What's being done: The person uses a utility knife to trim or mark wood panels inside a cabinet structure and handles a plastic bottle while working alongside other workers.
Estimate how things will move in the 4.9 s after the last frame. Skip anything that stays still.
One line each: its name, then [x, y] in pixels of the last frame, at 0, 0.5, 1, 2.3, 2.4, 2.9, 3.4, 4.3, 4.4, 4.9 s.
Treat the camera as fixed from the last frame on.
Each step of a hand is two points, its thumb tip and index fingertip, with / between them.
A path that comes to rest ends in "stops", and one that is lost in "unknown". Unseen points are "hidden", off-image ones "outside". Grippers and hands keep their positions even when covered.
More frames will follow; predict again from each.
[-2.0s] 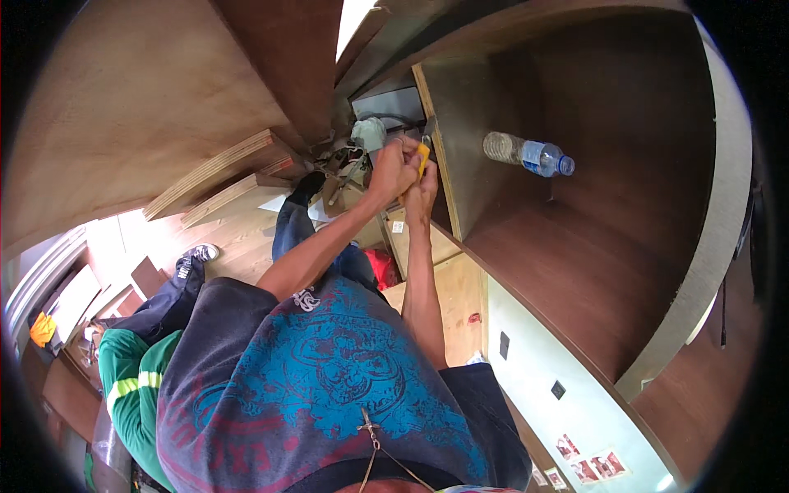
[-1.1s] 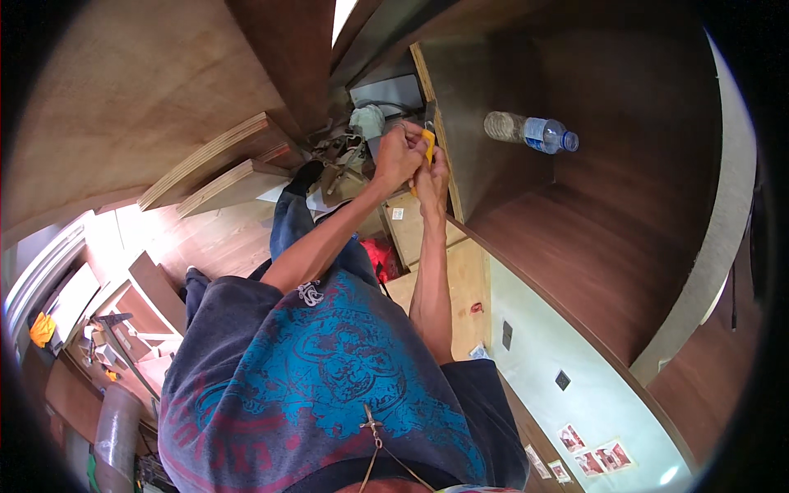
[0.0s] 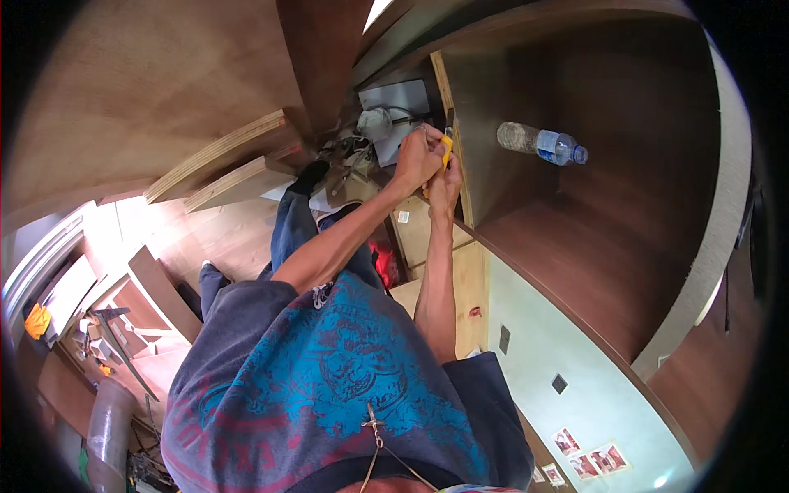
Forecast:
left hand: [437, 147]/[436, 139] [438, 149]/[438, 143] [439, 144]/[438, 137] [437, 149]/[436, 142] [436, 146]/[434, 139] [437, 147]/[434, 140] [436, 152]/[435, 146] [437, 157]/[437, 152] stops
right hand: [436, 154]/[433, 155] [436, 155]/[433, 158] [436, 149]/[433, 151] [436, 154]/[433, 154] [433, 152]/[432, 152] [432, 157]/[434, 155] [431, 162]/[435, 159] [433, 167]/[436, 164] stops

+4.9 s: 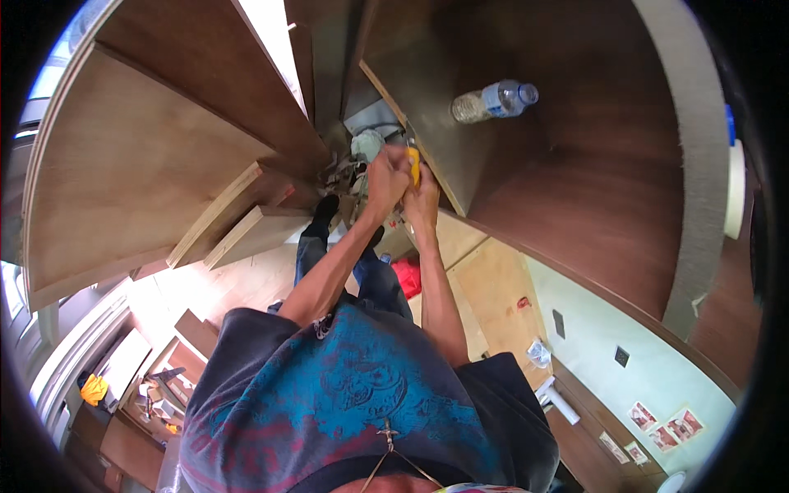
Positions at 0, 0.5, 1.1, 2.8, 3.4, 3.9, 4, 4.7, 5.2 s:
yellow utility knife: [413, 164] [417, 168] [422, 180] [397, 188] [394, 181] [411, 173] [422, 179] [429, 216] [423, 231]
left hand: [408, 162]/[406, 158] [411, 167]/[409, 160] [415, 177]/[413, 172] [409, 175]/[404, 167] [403, 163]/[398, 157] [412, 164]/[410, 158] [411, 159]/[412, 150] [410, 73]/[399, 57] [383, 78]/[384, 70]
right hand: [406, 172]/[413, 169] [411, 176]/[414, 172] [413, 188]/[417, 180] unknown

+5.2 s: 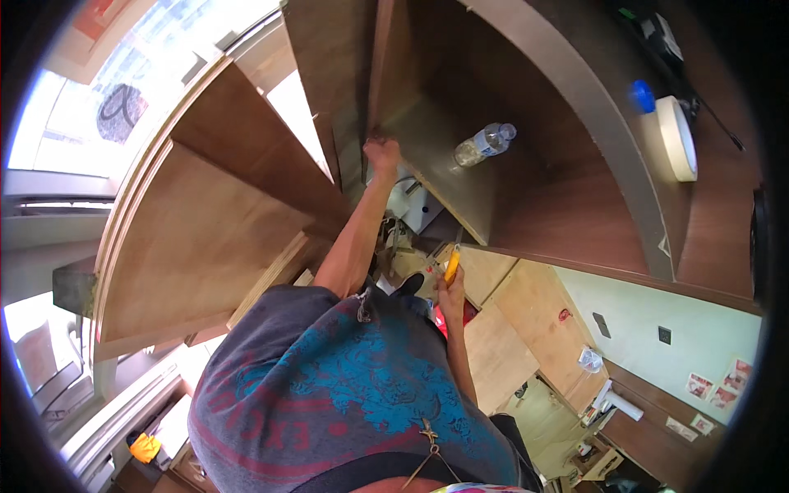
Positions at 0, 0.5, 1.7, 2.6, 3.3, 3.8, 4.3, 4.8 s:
yellow utility knife: [452, 264] [442, 257] [441, 242] [392, 180] [382, 170] [373, 165] [371, 165] [385, 169]
left hand: [388, 140]/[386, 133] [374, 133]/[374, 128] [375, 141]/[373, 129] outside outside outside outside outside
right hand: [440, 277]/[452, 265] [431, 270]/[447, 256] [433, 252]/[441, 240] [388, 193]/[389, 191] [373, 182]/[382, 180] [364, 173]/[368, 175] [360, 173]/[362, 175] [375, 174]/[378, 176]

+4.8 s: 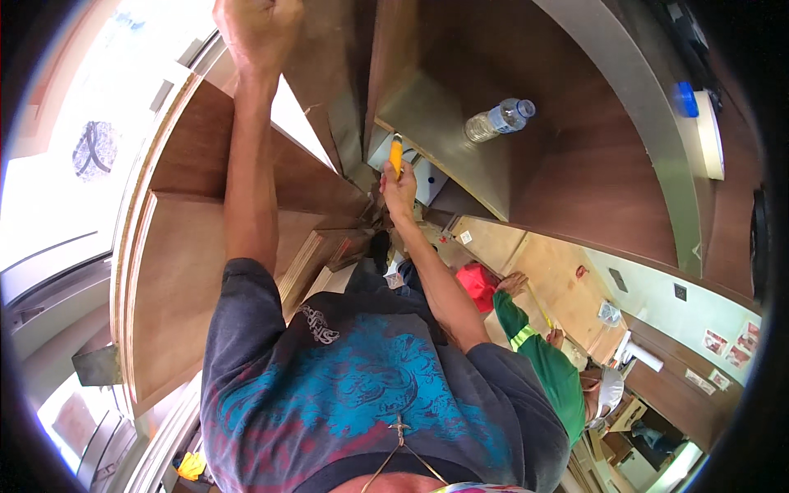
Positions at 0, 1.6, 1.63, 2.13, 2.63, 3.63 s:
yellow utility knife: [396, 155] [400, 156] [400, 157] [402, 156] [403, 153] [438, 177]
right hand: [387, 162]/[390, 163] [389, 163]/[391, 161] [390, 164]/[392, 162] [392, 162]/[392, 165] [395, 157]/[394, 162] [420, 195]/[432, 184]

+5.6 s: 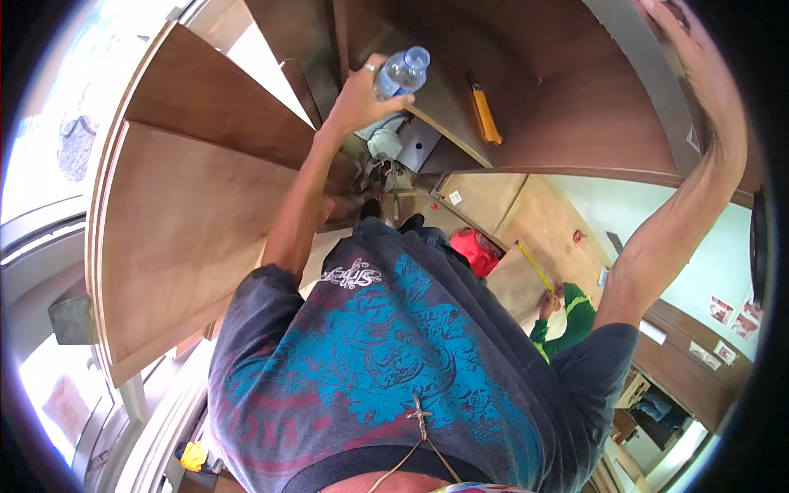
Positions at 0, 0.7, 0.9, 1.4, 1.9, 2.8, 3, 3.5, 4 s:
clear plastic bottle with blue label: [399, 76] [402, 151] [401, 172] [396, 181] [427, 186] [473, 180] [462, 180] [471, 195] [500, 209]
blue bottle cap: hidden [429, 126] [432, 156] [442, 167] [471, 179] [512, 185] [503, 191] [509, 197] [538, 219]
left hand: [412, 99]/[393, 66] [400, 167]/[403, 127] [397, 182]/[406, 145] [387, 192]/[404, 156] [410, 194]/[435, 169] [454, 194]/[472, 169] [441, 191]/[461, 174] [443, 201]/[465, 191] [474, 211]/[498, 200]
right hand: [657, 8]/outside [430, 147]/[435, 125] [436, 173]/[438, 149] [440, 189]/[445, 168] [463, 201]/[481, 180] [508, 200]/[523, 188] [507, 206]/[512, 192] [502, 229]/[509, 212] [538, 241]/[553, 226]

